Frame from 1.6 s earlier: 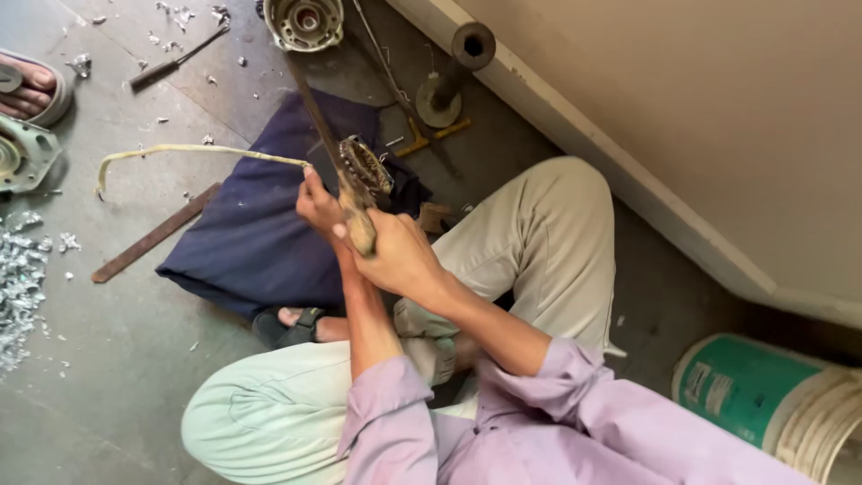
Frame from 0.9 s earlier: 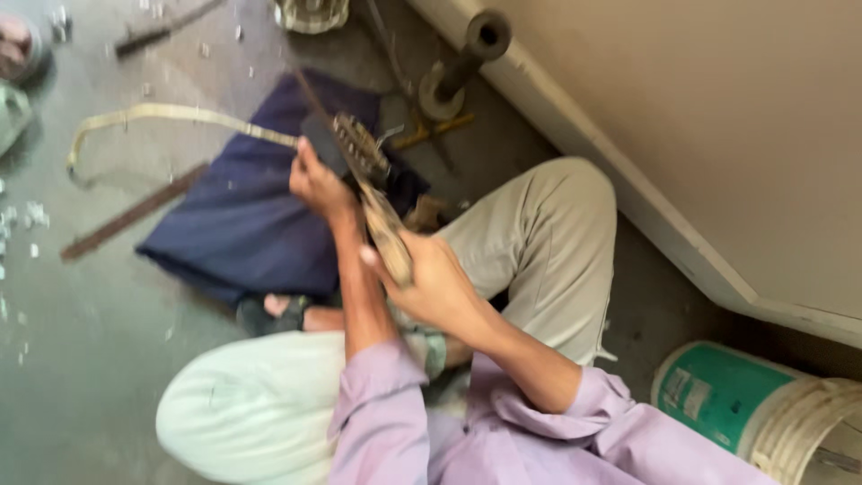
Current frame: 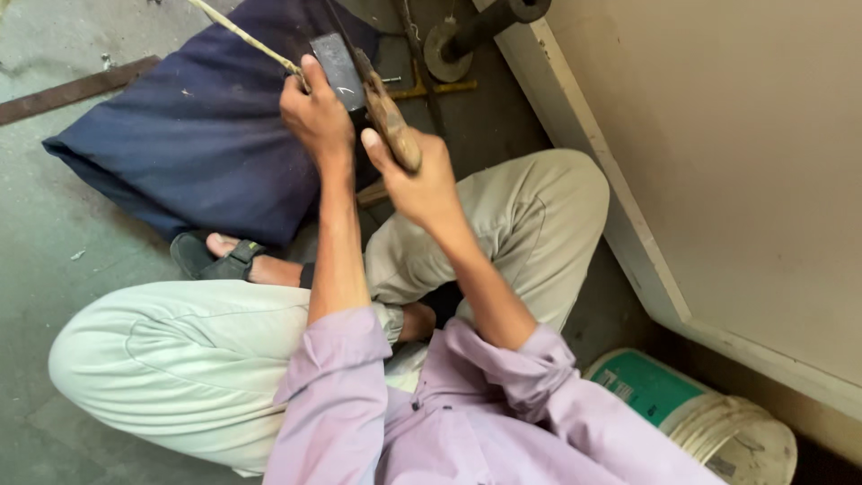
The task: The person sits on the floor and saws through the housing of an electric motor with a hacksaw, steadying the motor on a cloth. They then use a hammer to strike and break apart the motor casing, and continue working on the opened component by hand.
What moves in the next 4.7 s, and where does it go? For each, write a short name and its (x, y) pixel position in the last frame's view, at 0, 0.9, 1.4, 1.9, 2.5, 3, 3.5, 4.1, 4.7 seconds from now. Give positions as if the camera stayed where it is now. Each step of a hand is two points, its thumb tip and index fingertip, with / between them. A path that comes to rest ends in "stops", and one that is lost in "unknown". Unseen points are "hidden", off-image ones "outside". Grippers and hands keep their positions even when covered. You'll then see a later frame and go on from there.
hand saw with wooden handle: (360, 67) (368, 86) (389, 136) (368, 69) (397, 139) (379, 89) (377, 96) (382, 134) (357, 68)
black motor stator with pale cord: (338, 77) (345, 78) (350, 67) (349, 72) (365, 84) (356, 83) (345, 72) (331, 57) (334, 67)
right hand: (373, 161)/(390, 179) (375, 170)/(392, 181) (398, 210)/(397, 152) (380, 152)/(394, 133) (394, 201)/(402, 176) (408, 207)/(410, 183) (382, 183)/(388, 181) (402, 231)/(409, 225) (377, 175)/(386, 176)

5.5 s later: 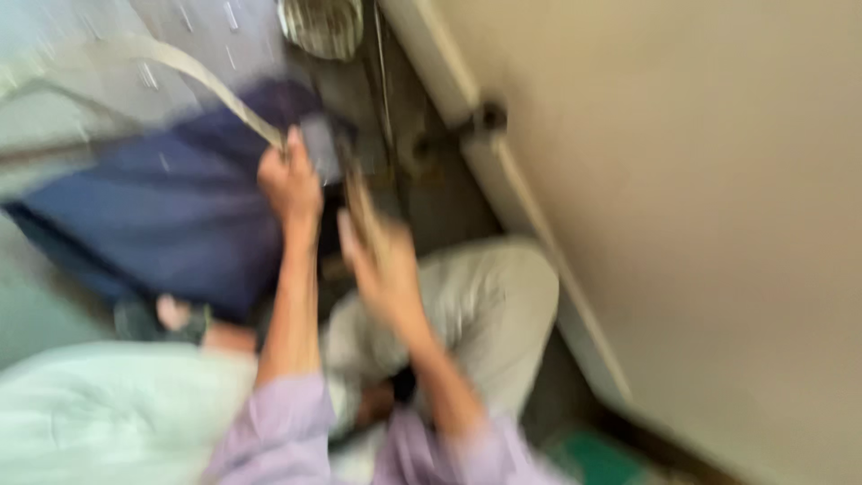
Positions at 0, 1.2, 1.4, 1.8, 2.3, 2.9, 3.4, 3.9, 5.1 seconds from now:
hand saw with wooden handle: (347, 162) (383, 268) (368, 270) (339, 215) (335, 144) (370, 298) (337, 180) (326, 143) (349, 220)
black motor stator with pale cord: (321, 151) (304, 161) (296, 162) (287, 167) (287, 162) (287, 156) (293, 163) (300, 157) (310, 163)
left hand: (290, 128)/(299, 144) (277, 132)/(287, 158) (266, 136)/(282, 158) (255, 139)/(277, 150) (267, 130)/(281, 155) (262, 120)/(280, 141) (262, 133)/(282, 152) (274, 151)/(303, 154) (281, 137)/(298, 157)
right hand: (335, 210)/(341, 202) (410, 386)/(426, 390) (378, 415)/(389, 400) (317, 338)/(330, 325) (309, 216)/(317, 213) (387, 437)/(401, 433) (319, 267)/(328, 267) (307, 203)/(321, 213) (330, 284)/(342, 298)

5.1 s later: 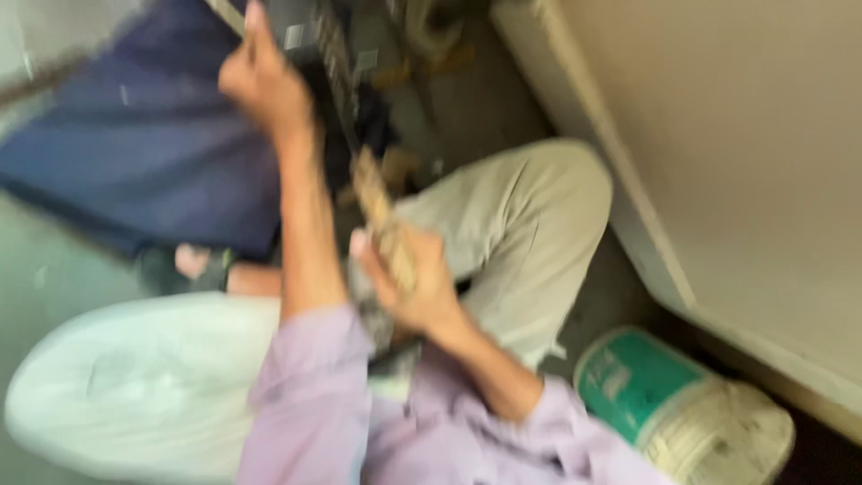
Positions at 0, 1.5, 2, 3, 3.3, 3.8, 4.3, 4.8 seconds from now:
hand saw with wooden handle: (352, 137) (374, 126) (371, 129) (356, 145) (356, 143) (344, 93) (477, 253) (447, 120)
black motor stator with pale cord: (299, 51) (322, 55) (317, 35) (314, 51) (307, 50) (299, 40) (299, 58) (286, 61)
left hand: (250, 18)/(284, 43) outside/(285, 39) outside/(281, 14) outside/(274, 35) outside/(272, 22) outside/(268, 27) outside/(264, 20) outside/(258, 9)
right hand: (339, 227)/(359, 239) (400, 232)/(419, 250) (405, 237)/(421, 245) (356, 218)/(357, 168) (347, 205)/(352, 196) (358, 226)/(374, 229) (498, 369)/(501, 319) (527, 290)/(521, 288)

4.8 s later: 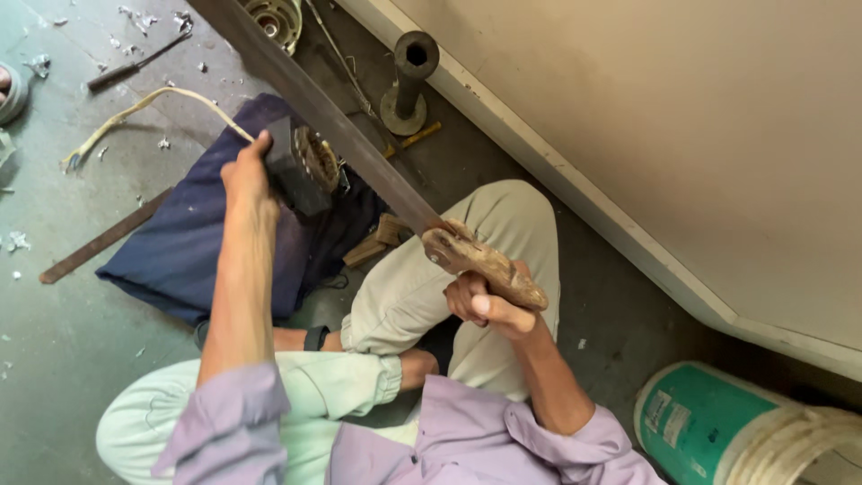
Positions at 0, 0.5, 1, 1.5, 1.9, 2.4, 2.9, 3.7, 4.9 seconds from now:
hand saw with wooden handle: (377, 172) (349, 196) (378, 180) (380, 181) (323, 179) (309, 150) (368, 241) (373, 233) (351, 225)
black motor stator with pale cord: (299, 166) (261, 170) (299, 167) (304, 172) (294, 164) (298, 153) (302, 152) (305, 173) (309, 162)
left hand: (264, 126)/(277, 137) (240, 185)/(238, 187) (290, 190)/(291, 189) (272, 135)/(274, 155) (274, 140)/(283, 167) (282, 133)/(286, 155) (277, 121)/(280, 145) (266, 135)/(282, 137) (269, 139)/(294, 150)
right hand: (478, 300)/(474, 300) (462, 306)/(462, 299) (469, 296)/(441, 237) (416, 282)/(417, 265) (339, 269)/(351, 279) (323, 227)/(340, 248) (407, 349)/(414, 352) (393, 338)/(397, 331) (374, 301)/(382, 292)

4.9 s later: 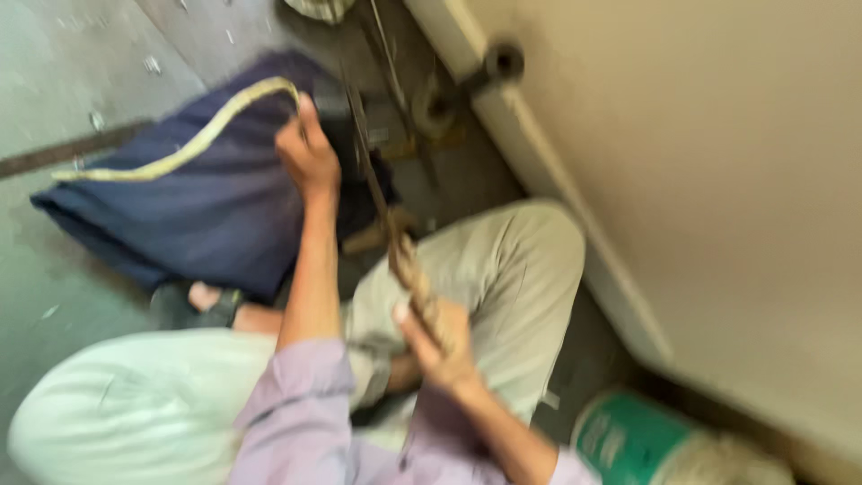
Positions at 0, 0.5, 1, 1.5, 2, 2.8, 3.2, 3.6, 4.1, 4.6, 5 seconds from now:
hand saw with wooden handle: (381, 209) (371, 220) (366, 181) (374, 172) (370, 127) (378, 122) (371, 121) (379, 100) (386, 139) (468, 107) (448, 120)
black motor stator with pale cord: (334, 132) (338, 122) (337, 122) (344, 136) (347, 123) (352, 121) (348, 119) (352, 113) (352, 125) (348, 144) (336, 145)
left hand: (303, 94)/(316, 114) (310, 111)/(319, 132) (321, 109)/(326, 135) (323, 107)/(325, 131) (328, 86)/(328, 117) (341, 82)/(331, 115) (333, 82)/(329, 119) (336, 72)/(328, 116) (337, 93)/(333, 129) (330, 113)/(327, 139) (307, 120)/(324, 138)
right hand: (392, 293)/(400, 285) (371, 326)/(386, 338) (363, 256)/(372, 262) (367, 207)/(376, 200) (379, 211)/(394, 227) (383, 186)/(388, 196) (374, 194)/(382, 190) (374, 170)/(379, 154) (386, 201)/(393, 215) (461, 199)/(467, 224) (449, 212)/(456, 239)

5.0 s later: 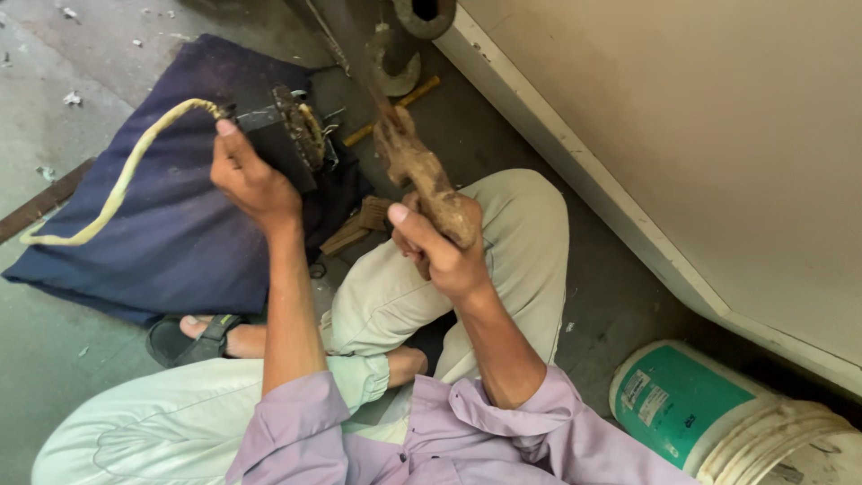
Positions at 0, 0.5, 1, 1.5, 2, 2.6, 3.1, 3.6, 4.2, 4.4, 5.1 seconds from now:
hand saw with wooden handle: (373, 92) (369, 98) (372, 100) (374, 100) (366, 98) (368, 105) (377, 99) (350, 72) (354, 78) (348, 73) (328, 55)
black motor stator with pale cord: (273, 139) (278, 132) (280, 134) (283, 158) (319, 205) (352, 209) (351, 202) (307, 149) (279, 113) stops
left hand: (222, 124)/(260, 132) (220, 130)/(259, 134) (224, 134)/(263, 136) (271, 204)/(277, 212) (332, 257)/(318, 226) (359, 254)/(347, 242) (357, 248)/(342, 227) (294, 175)/(295, 169) (205, 161)/(237, 152) (181, 189)/(222, 176) (233, 198)/(208, 192)
right hand: (398, 211)/(417, 239) (390, 218)/(406, 241) (394, 218)/(411, 245) (408, 217)/(420, 238) (412, 226)/(424, 241) (417, 240)/(422, 241) (425, 225)/(427, 226) (396, 183)/(400, 177) (380, 152)/(391, 159) (379, 148)/(392, 158) (360, 151)/(355, 93)

